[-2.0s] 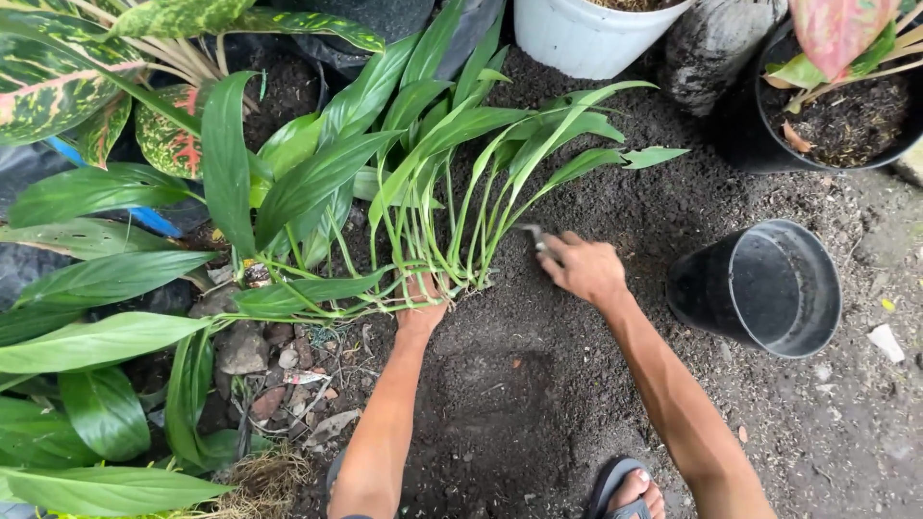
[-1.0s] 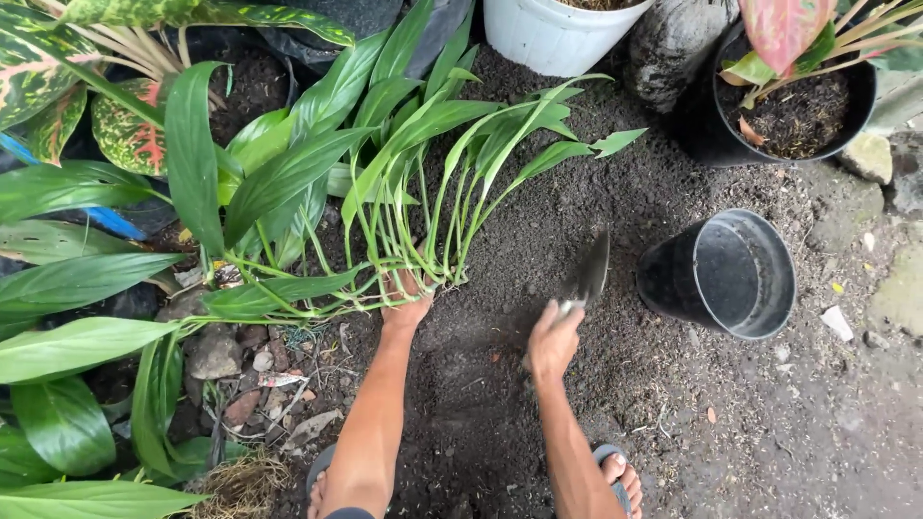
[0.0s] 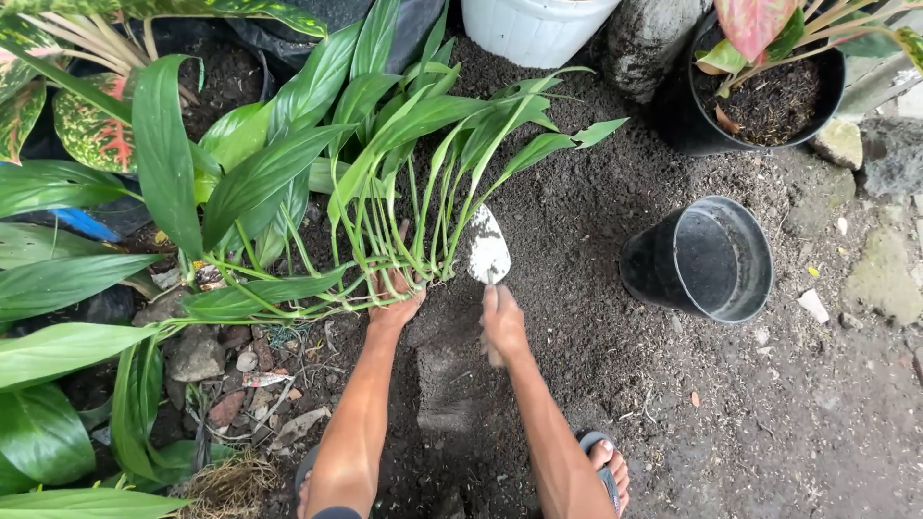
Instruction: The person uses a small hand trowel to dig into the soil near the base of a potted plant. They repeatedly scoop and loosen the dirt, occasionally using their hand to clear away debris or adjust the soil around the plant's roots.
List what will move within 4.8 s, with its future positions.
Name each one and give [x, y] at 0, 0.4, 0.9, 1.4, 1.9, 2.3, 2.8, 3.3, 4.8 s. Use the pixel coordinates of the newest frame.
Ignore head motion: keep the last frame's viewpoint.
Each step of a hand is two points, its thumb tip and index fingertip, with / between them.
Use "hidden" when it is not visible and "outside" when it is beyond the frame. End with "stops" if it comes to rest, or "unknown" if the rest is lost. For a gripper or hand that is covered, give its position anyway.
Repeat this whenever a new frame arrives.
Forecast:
small metal hand trowel with wooden handle: [489, 268] [485, 255] [501, 279] [487, 291] [483, 296] [436, 324] [440, 304] [591, 231] [518, 217]
left hand: [426, 269]/[417, 254] [424, 254]/[427, 227] [425, 275]/[426, 258] [439, 298]/[425, 278] [436, 331]/[421, 293] [362, 341]/[354, 313] [381, 325]/[370, 302] [407, 284]/[394, 261] [415, 207]/[399, 183]
right hand: [491, 288]/[482, 306] [495, 273]/[488, 290] [508, 296]/[497, 324] [486, 312]/[476, 336] [482, 317]/[472, 343] [457, 336]/[478, 338] [441, 322]/[463, 337] [593, 252]/[592, 264] [527, 228]/[535, 236]

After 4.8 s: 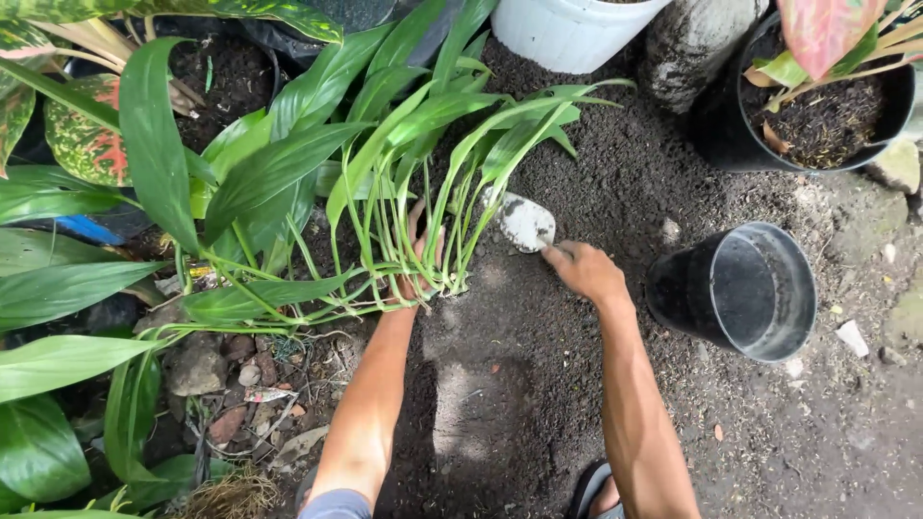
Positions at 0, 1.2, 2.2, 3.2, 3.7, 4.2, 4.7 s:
small metal hand trowel with wooden handle: [537, 234] [497, 228] [526, 270] [528, 342] [480, 356] [499, 331] [498, 372]
left hand: [427, 221]/[411, 194] [441, 241]/[434, 221] [401, 274]/[422, 261] [450, 347]/[439, 309] [430, 349]/[426, 308] [465, 333]/[441, 300] [483, 338]/[460, 304]
right hand: [546, 246]/[555, 254] [505, 244]/[517, 249] [532, 282]/[548, 287] [519, 369]/[508, 376] [470, 381]/[476, 377] [488, 368]/[492, 370] [483, 401]/[484, 402]

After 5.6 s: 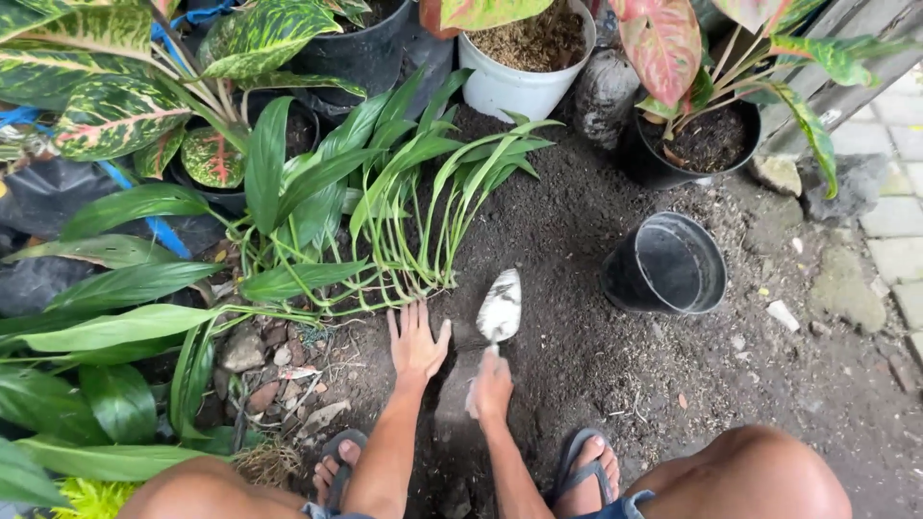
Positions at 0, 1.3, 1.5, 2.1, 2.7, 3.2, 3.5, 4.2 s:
small metal hand trowel with wooden handle: [498, 324] [513, 225] [506, 234] [497, 223] [514, 242] [494, 277] [552, 272] [506, 289]
left hand: [448, 320]/[426, 296] [460, 308]/[428, 288] [460, 308]/[428, 287] [461, 308]/[429, 288] [463, 292]/[440, 247] [472, 296]/[455, 245] [472, 292]/[450, 245] [471, 289]/[435, 253]
right hand: [487, 346]/[487, 359] [522, 248]/[536, 241] [522, 253]/[534, 249] [510, 243]/[523, 233] [522, 264]/[540, 259] [494, 303]/[505, 307] [549, 291]/[539, 304] [504, 311]/[509, 323]

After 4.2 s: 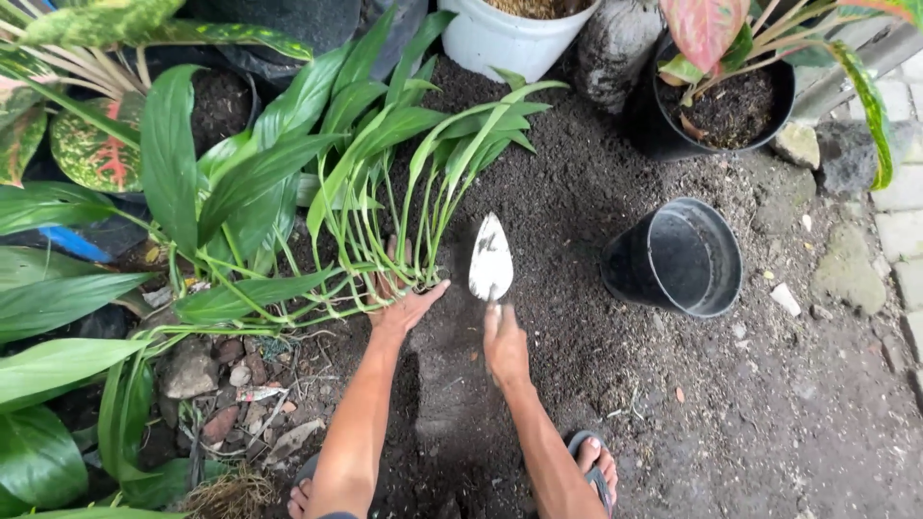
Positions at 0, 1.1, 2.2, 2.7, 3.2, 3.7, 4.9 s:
small metal hand trowel with wooden handle: [492, 281] [480, 360] [464, 368] [482, 353] [467, 367] [462, 362] [515, 358]
left hand: [452, 286]/[410, 242] [385, 329]/[381, 299] [395, 364]/[386, 313] [399, 360]/[389, 313] [401, 359]/[390, 313] [397, 368]/[392, 328] [454, 395]/[452, 393]
right hand: [490, 308]/[495, 318] [494, 381]/[511, 375] [482, 386]/[501, 380] [493, 378]/[515, 375] [481, 383]/[505, 388] [471, 369]/[500, 379] [530, 377]/[539, 367]

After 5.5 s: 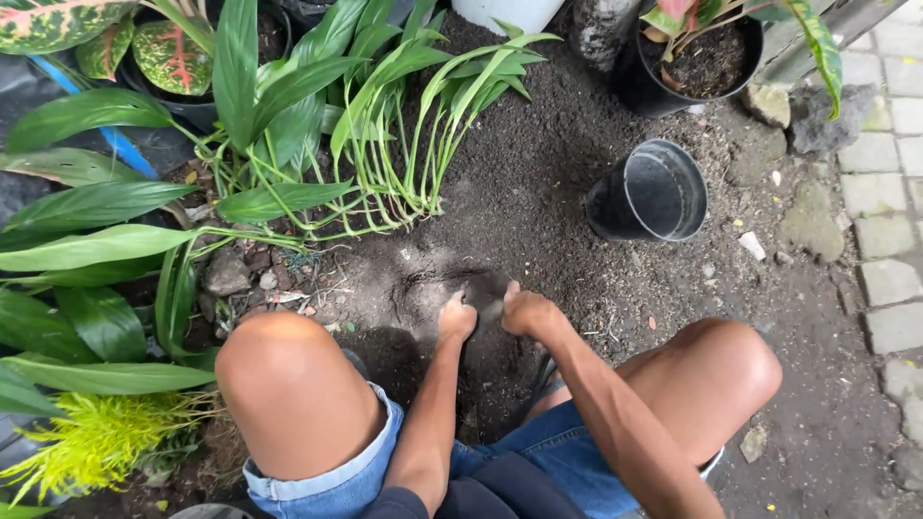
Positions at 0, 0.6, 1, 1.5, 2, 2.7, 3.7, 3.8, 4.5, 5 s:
small metal hand trowel with wooden handle: [502, 298] [503, 266] [511, 263] [512, 282] [527, 277] [509, 287] [527, 302] [534, 290] [515, 302] [503, 287]
left hand: [465, 305]/[465, 292] [478, 276]/[470, 284] [488, 277]/[477, 288] [497, 263]/[504, 290] [469, 282]/[476, 295] [463, 285]/[466, 300] [451, 282]/[453, 300] stops
right hand: [513, 321]/[518, 298] [483, 268]/[499, 263] [495, 250]/[503, 259] [496, 268]/[500, 280] [505, 273]/[507, 281] [491, 277]/[489, 284] [544, 281]/[539, 294] [539, 277]/[535, 290] [537, 283]/[534, 299] [486, 284]/[485, 294]

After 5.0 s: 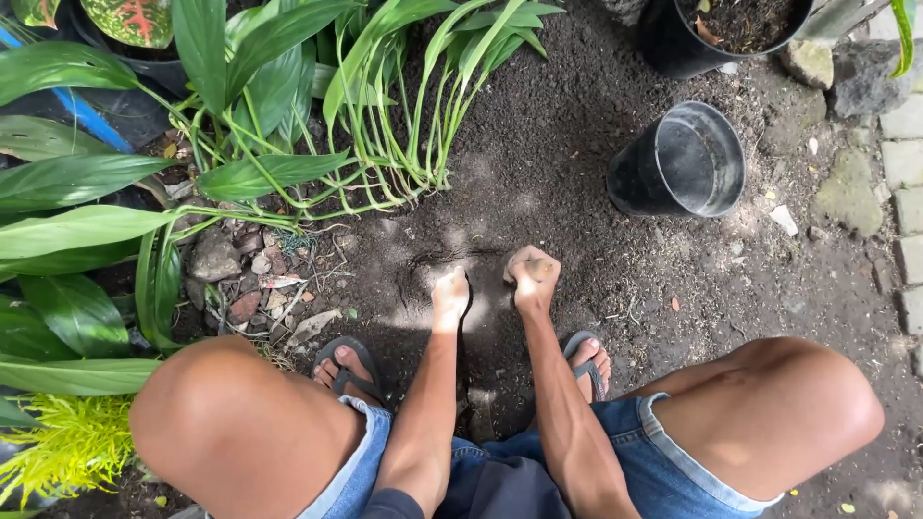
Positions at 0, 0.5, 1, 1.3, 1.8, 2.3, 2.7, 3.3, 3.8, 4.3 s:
small metal hand trowel with wooden handle: [525, 272] [543, 267] [525, 274] [519, 271] [502, 287] [554, 256] [523, 240] [525, 272] [536, 265] [561, 253]
left hand: [459, 271]/[463, 282] [459, 270]/[460, 274] [450, 279]/[452, 271] [437, 282]/[439, 271] [435, 278]/[437, 272] [449, 272]/[451, 267] [473, 259]/[483, 262] [465, 278]/[471, 271] [468, 266]/[470, 266] [467, 261]/[475, 275]
right hand: [505, 269]/[505, 280] [541, 255]/[538, 268] [519, 260]/[514, 270] [516, 263]/[511, 273] [486, 286]/[488, 288] [541, 231]/[545, 239] [513, 205]/[519, 227] [528, 238]/[526, 249] [543, 228]/[541, 249] [562, 223]/[564, 240]

